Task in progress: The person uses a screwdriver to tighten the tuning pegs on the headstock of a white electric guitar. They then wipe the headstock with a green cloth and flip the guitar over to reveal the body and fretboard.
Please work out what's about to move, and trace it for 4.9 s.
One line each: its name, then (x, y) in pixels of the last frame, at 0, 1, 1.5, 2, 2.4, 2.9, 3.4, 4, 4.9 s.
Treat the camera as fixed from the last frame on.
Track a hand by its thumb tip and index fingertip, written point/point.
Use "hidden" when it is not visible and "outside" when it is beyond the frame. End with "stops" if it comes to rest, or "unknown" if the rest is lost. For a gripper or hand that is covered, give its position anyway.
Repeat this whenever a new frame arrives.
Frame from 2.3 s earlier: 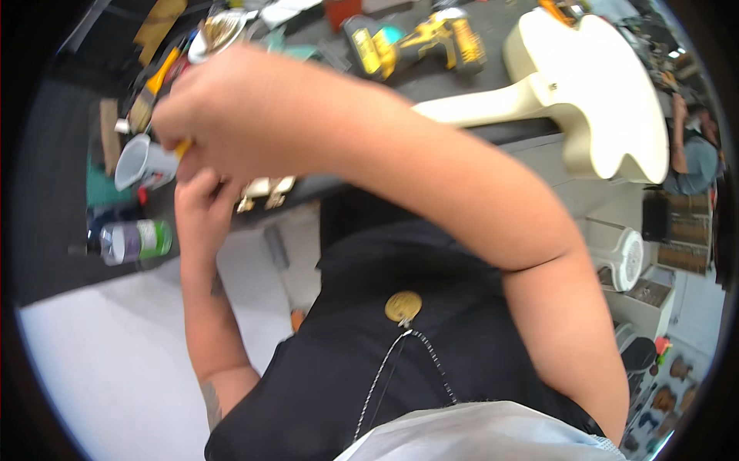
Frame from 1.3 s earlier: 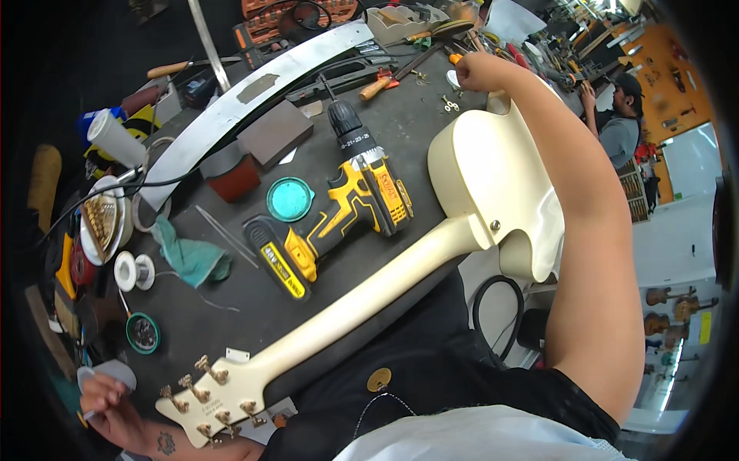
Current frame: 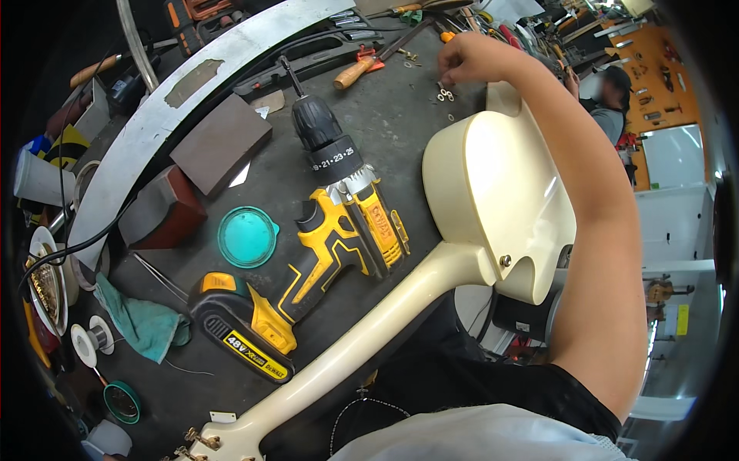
small metal screw: hidden hidden hidden (524, 338) outside outside outside hidden hidden
right hand: (455, 83)/(449, 77) (470, 89)/(472, 87) (479, 53)/(474, 51) (549, 321)/(532, 339) outside outside outside outside unknown

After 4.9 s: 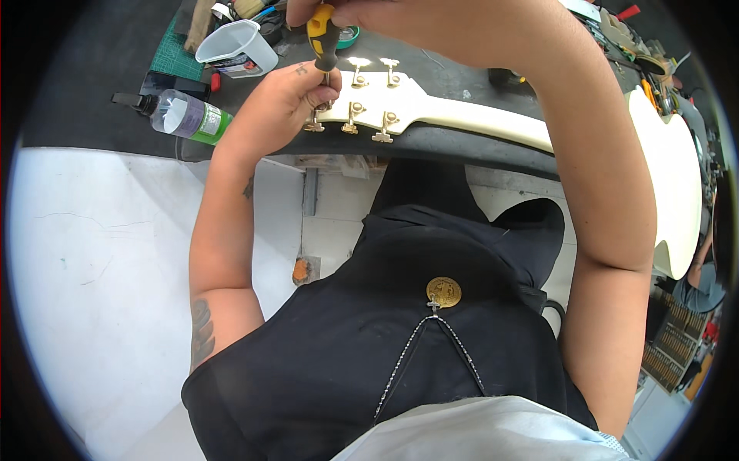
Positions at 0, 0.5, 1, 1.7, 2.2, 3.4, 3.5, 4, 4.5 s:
black and yellow screwdriver: (326, 55) (322, 59) (323, 66) (322, 59) (322, 70) (327, 69) (320, 60) (325, 61) (318, 69)
left hand: (333, 93)/(333, 86) (330, 96)/(331, 92) (329, 97)/(326, 98) (331, 96)/(330, 94) (328, 98)/(328, 99) (333, 99)/(335, 96) (329, 100)/(331, 97) (332, 98)/(333, 97) (305, 84)/(300, 75)
right hand: (336, 16)/(332, 12) (341, 35)/(348, 25) (361, 30)/(369, 23) (357, 28)/(352, 23) (373, 34)/(365, 28) (360, 29)/(354, 23) (345, 37)/(337, 31) (336, 40)/(338, 35) (358, 44)/(347, 38)

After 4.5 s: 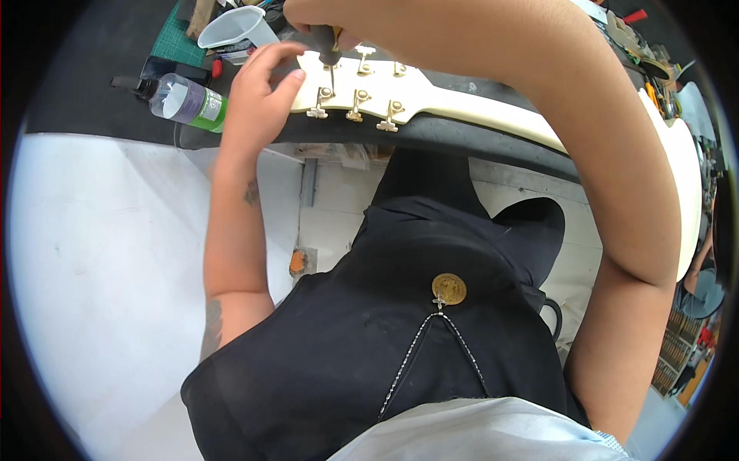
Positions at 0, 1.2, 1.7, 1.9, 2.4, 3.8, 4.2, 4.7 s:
white electric guitar: (552, 136) (537, 127) (514, 118) (558, 130) (590, 135) (631, 159) (641, 164) (615, 143)
black and yellow screwdriver: (329, 52) (344, 46) (347, 32) (361, 23) (529, 9) (466, 31) stops
green cloth: hidden hidden hidden hidden (439, 14) (431, 7) outside (395, 92)
left hand: (311, 70)/(306, 62) (327, 82)/(327, 91) (325, 81)/(326, 94) (302, 75)/(317, 95) (288, 84)/(305, 93) (295, 96)/(302, 89) (302, 100)/(307, 91) (290, 102)/(300, 95)
right hand: (373, 28)/(361, 22) (369, 41)/(378, 40) (363, 45)/(369, 42) outside (551, 30)/(554, 20) (453, 23)/(460, 24) outside (430, 116)/(396, 89)

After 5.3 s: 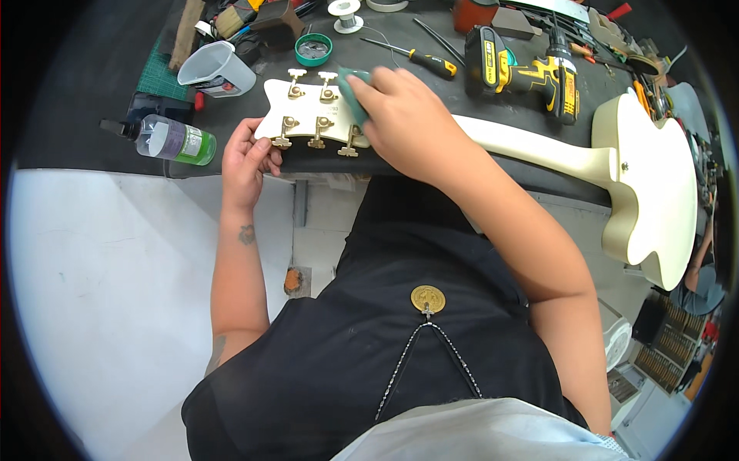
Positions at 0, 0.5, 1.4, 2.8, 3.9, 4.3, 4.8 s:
green cloth: (353, 95) (392, 108) (336, 95) (329, 163) (272, 103) (265, 158) (220, 135)
left hand: (267, 137)/(274, 122) (270, 141)/(273, 125) (270, 141)/(276, 123) (268, 144)/(276, 124) (264, 162)/(279, 129) (262, 153)/(274, 123) (216, 140)/(205, 114)
right hand: (375, 118)/(356, 80) (419, 127)/(392, 93) (350, 104)/(353, 91) (355, 161)/(337, 147) (296, 116)/(283, 110) (282, 164)/(272, 163) (329, 113)/(300, 70)

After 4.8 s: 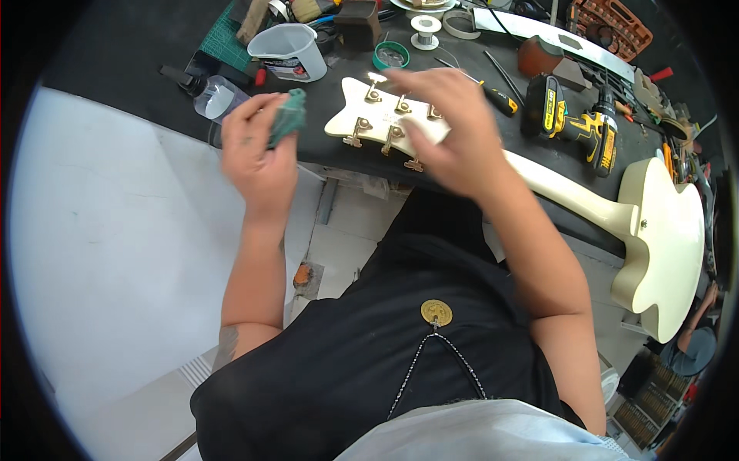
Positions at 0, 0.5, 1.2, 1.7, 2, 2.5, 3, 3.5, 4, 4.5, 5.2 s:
white electric guitar: (606, 214) (609, 208) (610, 205) (610, 208) (611, 207) (613, 205) (611, 209) (611, 211) (614, 209) (618, 212) (621, 213)
green cloth: (289, 116) (320, 139) (282, 143) (338, 90) (339, 85) (319, 128) (298, 147) (331, 107) (333, 106) (328, 106) (340, 93)
left hand: (286, 120)/(283, 92) (314, 152)/(338, 120) (274, 147)/(307, 121) (331, 97)/(348, 86) (332, 91)/(354, 80) (312, 137)/(343, 123) (291, 151)/(318, 139) (350, 122)/(376, 113) (343, 141)/(373, 139) (397, 126)/(412, 117) (397, 118)/(424, 111)
right hand: (409, 124)/(394, 76) (448, 162)/(448, 113) (448, 156)/(447, 117) (450, 157)/(447, 116) (448, 155)/(449, 115) (450, 157)/(448, 113) (450, 156)/(448, 116) (451, 155)/(448, 113) (448, 156)/(445, 114) (449, 154)/(450, 105) (450, 153)/(452, 106)

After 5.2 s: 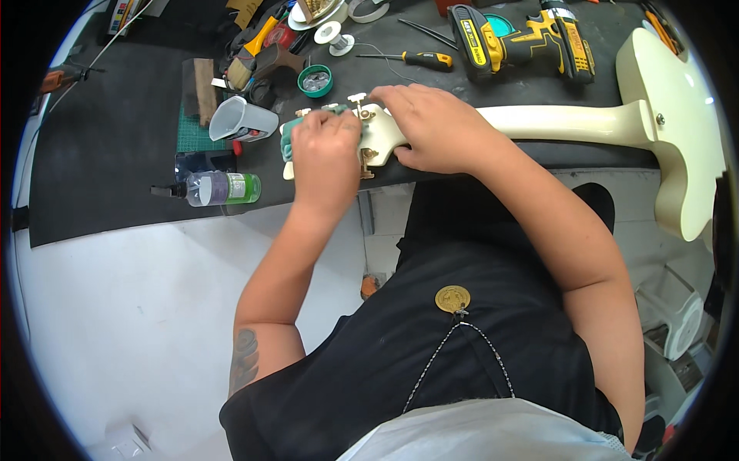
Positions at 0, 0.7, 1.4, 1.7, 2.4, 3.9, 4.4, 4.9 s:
green cloth: (296, 133) (342, 134) (449, 143) (489, 169) (376, 24) stops
left hand: (335, 138)/(355, 118) (390, 144)/(411, 127) (436, 143)/(450, 128) (471, 149)/(495, 131) (512, 201)/(498, 193) (540, 145)/(537, 100) (544, 135)/(540, 97) (546, 143)/(537, 108)
right hand: (406, 141)/(380, 97) (470, 113)/(446, 83) (551, 126)/(546, 114) (553, 124)/(548, 110) (543, 126)/(548, 137) unknown

